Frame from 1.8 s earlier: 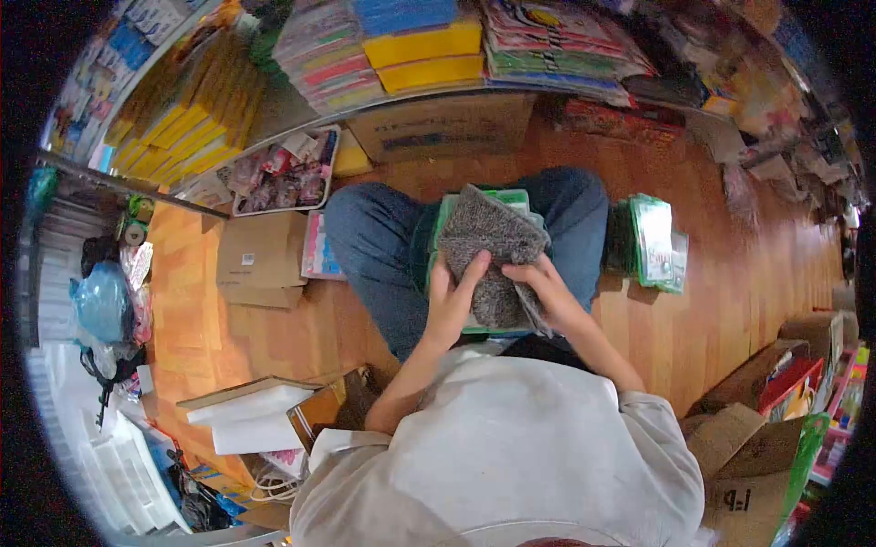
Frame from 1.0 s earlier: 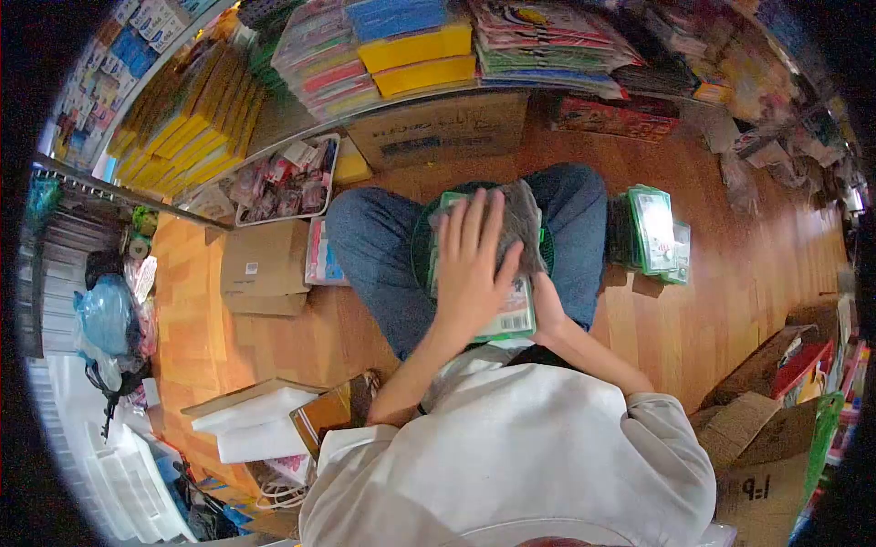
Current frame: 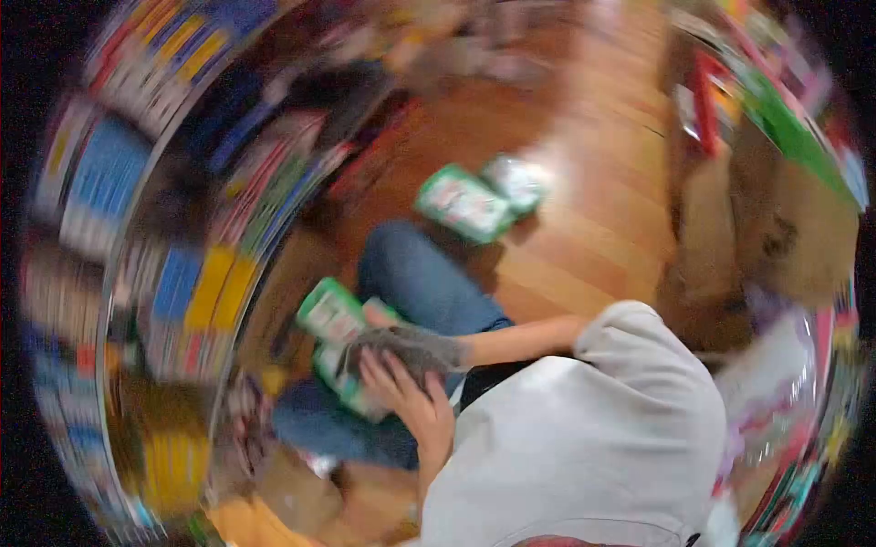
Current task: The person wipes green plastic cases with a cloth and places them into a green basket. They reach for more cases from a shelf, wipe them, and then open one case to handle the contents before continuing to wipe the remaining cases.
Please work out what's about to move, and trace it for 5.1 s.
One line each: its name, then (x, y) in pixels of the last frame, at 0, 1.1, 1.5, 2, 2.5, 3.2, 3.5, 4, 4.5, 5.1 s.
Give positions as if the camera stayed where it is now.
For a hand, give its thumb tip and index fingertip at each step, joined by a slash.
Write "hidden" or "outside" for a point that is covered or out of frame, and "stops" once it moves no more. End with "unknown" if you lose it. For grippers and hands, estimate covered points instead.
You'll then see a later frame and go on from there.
gray cleaning cloth: (404, 354) (303, 395) (306, 403) (326, 439) (330, 436) (267, 416) (317, 426) (377, 364) (360, 363) (289, 379)
green plastic case: (350, 325) (389, 386) (400, 412) (468, 125) (508, 179) (500, 200) stops
green plastic case: hidden (348, 418) (348, 418) (348, 418) (348, 418) (370, 409) (374, 407) (325, 389) (328, 360) (349, 397)
left hand: (428, 371)/(386, 348) (320, 406)/(278, 387) (319, 422)/(293, 412) (313, 466)/(308, 456) (315, 463)/(315, 452) (261, 444)/(257, 429) (308, 453)/(309, 442) (414, 380)/(385, 357) (387, 376)/(356, 349) (314, 393)/(278, 378)
right hand: (374, 336)/(347, 342) (358, 398)/(340, 383) (378, 424)/(345, 400) (462, 142)/(467, 107) (517, 187)/(509, 159) (387, 373)/(369, 361) (407, 384)/(383, 368) (373, 329)/(347, 355) (384, 336)/(361, 341) (371, 376)/(339, 373)

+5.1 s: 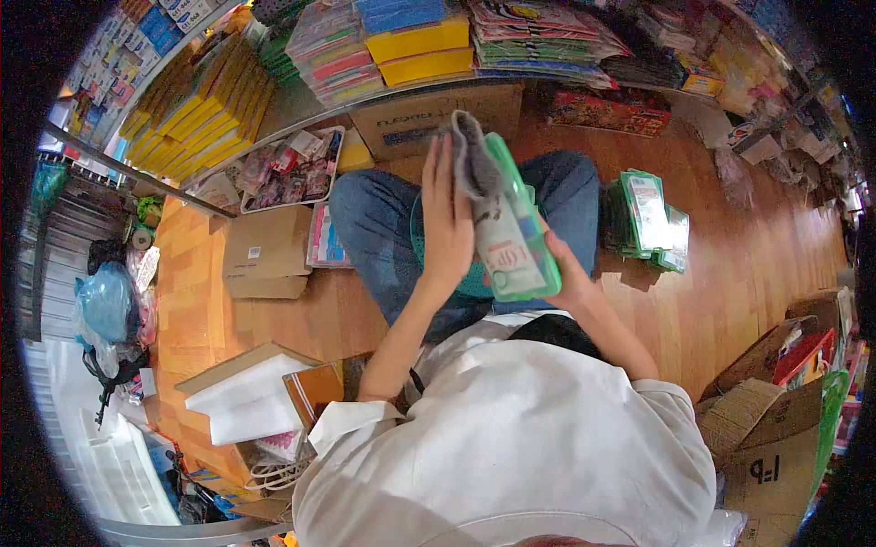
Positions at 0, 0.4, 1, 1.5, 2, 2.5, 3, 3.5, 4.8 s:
gray cleaning cloth: (471, 157) (419, 195) (492, 182) (508, 178) (439, 224) (396, 269) (421, 265) (417, 262) (484, 181)
green plastic case: (512, 226) (499, 255) (525, 253) (523, 250) (576, 227) (695, 225) (680, 241) stops
green plastic case: (486, 202) (486, 202) (486, 202) (486, 202) (486, 202) (486, 202) (486, 202) (480, 203) (503, 241)
left hand: (475, 191)/(463, 146) (401, 212)/(428, 190) (516, 219)/(523, 178) (516, 207)/(518, 169) (425, 186)/(429, 182) (365, 242)/(363, 235) (385, 243)/(387, 237) (372, 249)/(373, 243) (509, 208)/(521, 173)
right hand: (553, 232)/(505, 201) (503, 249)/(510, 203) (582, 188)/(525, 190) (571, 201)/(520, 199) (602, 216)/(576, 200) (681, 223)/(693, 196) (722, 192)/(735, 184) (487, 229)/(476, 186) (538, 216)/(498, 207)

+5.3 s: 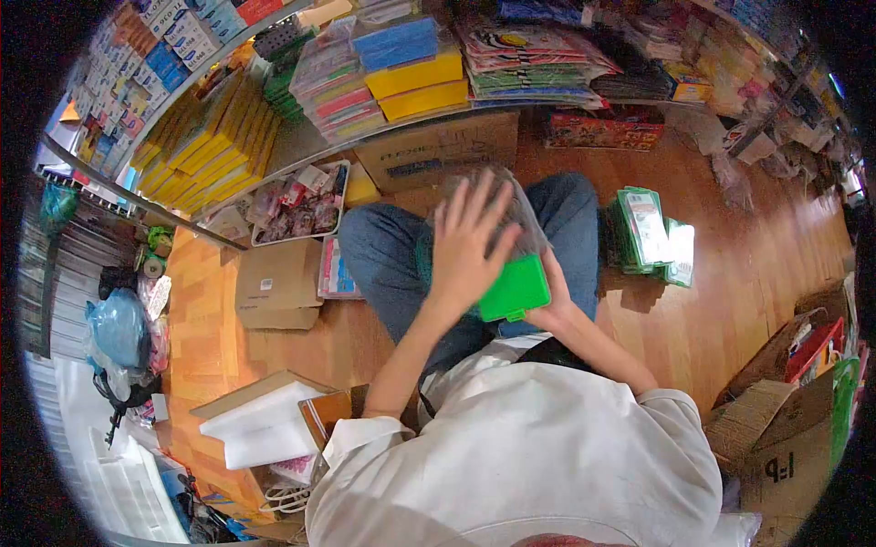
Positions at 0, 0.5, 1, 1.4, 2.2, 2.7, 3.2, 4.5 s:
gray cleaning cloth: (490, 213) (495, 224) (465, 215) (445, 233) (531, 261) (541, 272) (449, 216) (411, 271)
green plastic case: (508, 267) (510, 271) (513, 276) (492, 266) (534, 227) (545, 229) (518, 268) (676, 249)
left hand: (516, 236)/(512, 192) (511, 238)/(501, 192) (453, 224)/(435, 186) (442, 237)/(423, 211) (551, 304)/(566, 264) (555, 313)/(578, 279) (433, 204)/(431, 204) (384, 257)/(385, 254)
right hand: (542, 241)/(503, 233) (533, 251)/(497, 245) (519, 258)/(491, 245) (500, 263)/(492, 245) (583, 220)/(528, 215) (582, 216)/(534, 210) (535, 262)/(522, 248) (686, 186)/(703, 177)

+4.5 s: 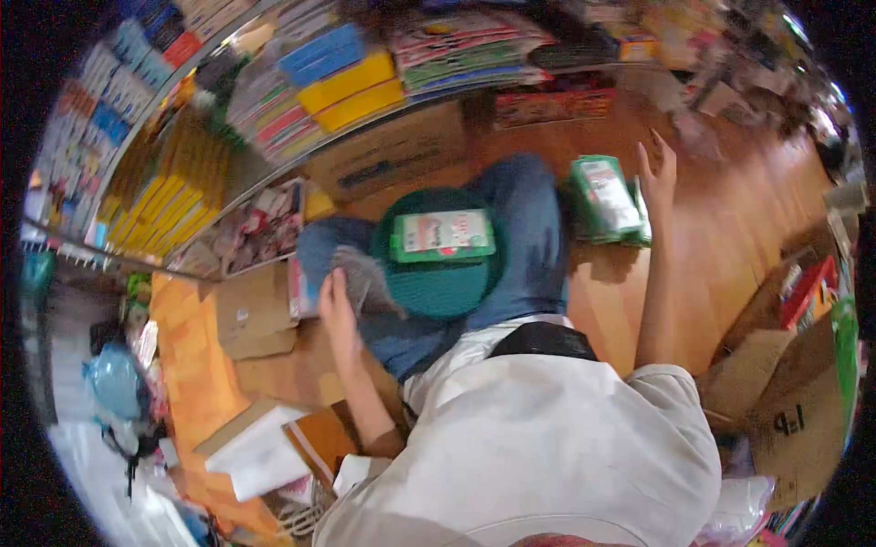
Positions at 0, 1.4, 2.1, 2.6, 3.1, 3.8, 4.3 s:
gray cleaning cloth: (364, 280) (324, 301) (338, 345) (341, 359) stops
green plastic case: (442, 237) (435, 285) (442, 289) (445, 289) (451, 288) (478, 296) (463, 291)
clear plastic case lid: (442, 232) (414, 257) (432, 235) (433, 237) (471, 224) (497, 184) (494, 175)
printed paper label card: (443, 232) (443, 232) (443, 232) (424, 270) (436, 283) (471, 292) (451, 286)
left hand: (336, 271)/(340, 267) (290, 319)/(294, 292) (319, 339)/(306, 350) (431, 254)/(417, 249) (454, 282)/(437, 264) (464, 280)/(481, 274) (460, 296)/(462, 268)
right hand: (641, 145)/(658, 133) (447, 275)/(431, 234) (470, 266)/(467, 214) (471, 267)/(468, 218) (493, 261)/(490, 209) (546, 179)/(514, 146) (537, 168)/(507, 140)

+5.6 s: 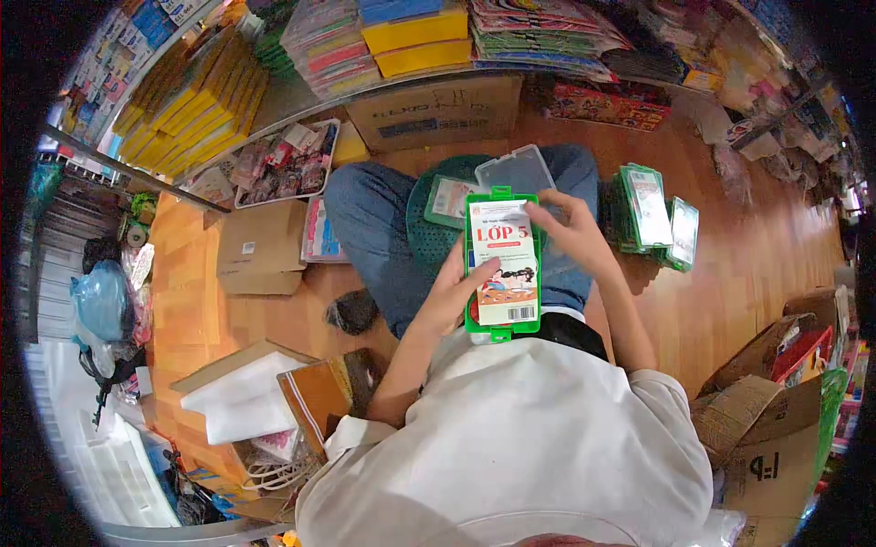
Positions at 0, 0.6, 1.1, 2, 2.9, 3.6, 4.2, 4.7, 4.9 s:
green plastic case: (502, 265) (500, 269) (497, 269) (476, 264) (475, 259) (492, 277) (460, 237) (444, 232) (445, 233)
clear plastic case lid: (520, 185) (546, 233) (501, 267) (478, 261) (476, 256) (493, 276) (461, 235) (446, 230) (448, 231)
printed paper label card: (504, 261) (501, 265) (497, 266) (473, 262) (473, 259) (489, 279) (456, 238) (442, 234) (443, 235)
left hand: (496, 263)/(488, 228) (500, 279)/(481, 232) (449, 246)/(482, 231) (450, 252)/(474, 240) (456, 250)/(461, 230) (491, 279)/(496, 259) (449, 225)/(458, 211) (428, 218)/(444, 201) (430, 219)/(448, 205)
right hand: (527, 217)/(526, 210) (579, 251)/(559, 221) (527, 277)/(519, 280) (542, 268)/(497, 254) (511, 254)/(505, 234) (495, 238)/(490, 208) (499, 226)/(488, 180) (484, 300)/(480, 240) (480, 302)/(487, 249)

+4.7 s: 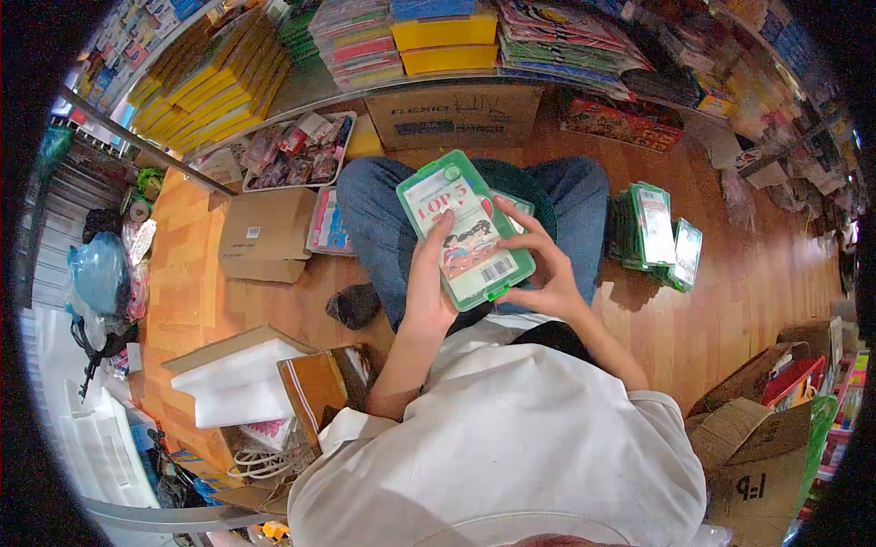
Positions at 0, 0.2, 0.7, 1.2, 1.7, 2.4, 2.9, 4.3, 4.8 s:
gray cleaning cloth: (355, 306) (355, 306) (355, 306) (339, 311) (392, 212) (538, 236) (548, 262) (518, 200) (474, 208)
green plastic case: (465, 232) (467, 233) (452, 222) (502, 224) (506, 230) (523, 220) (533, 218) (516, 246) (627, 209)
clear plastic case lid: (465, 231) (467, 232) (452, 221) (501, 223) (506, 229) (521, 212) (531, 212) hidden hidden
printed paper label card: (463, 234) (464, 235) (449, 224) (503, 224) (507, 230) (520, 211) (529, 213) hidden hidden
left hand: (448, 217)/(464, 202) (451, 219)/(467, 206) (436, 215)/(446, 202) (334, 278)/(322, 280) (401, 225)/(385, 200) (541, 279)/(564, 249) (542, 298)/(581, 274) (515, 229)/(541, 199) (457, 204)/(454, 188)
right hand: (497, 303)/(499, 244) (493, 304)/(506, 252) (512, 247)/(500, 203) (551, 207)/(503, 206) (540, 208)/(491, 209) (552, 210)/(512, 202) (554, 203)/(512, 201) (562, 212)/(521, 203) (666, 197)/(615, 175)

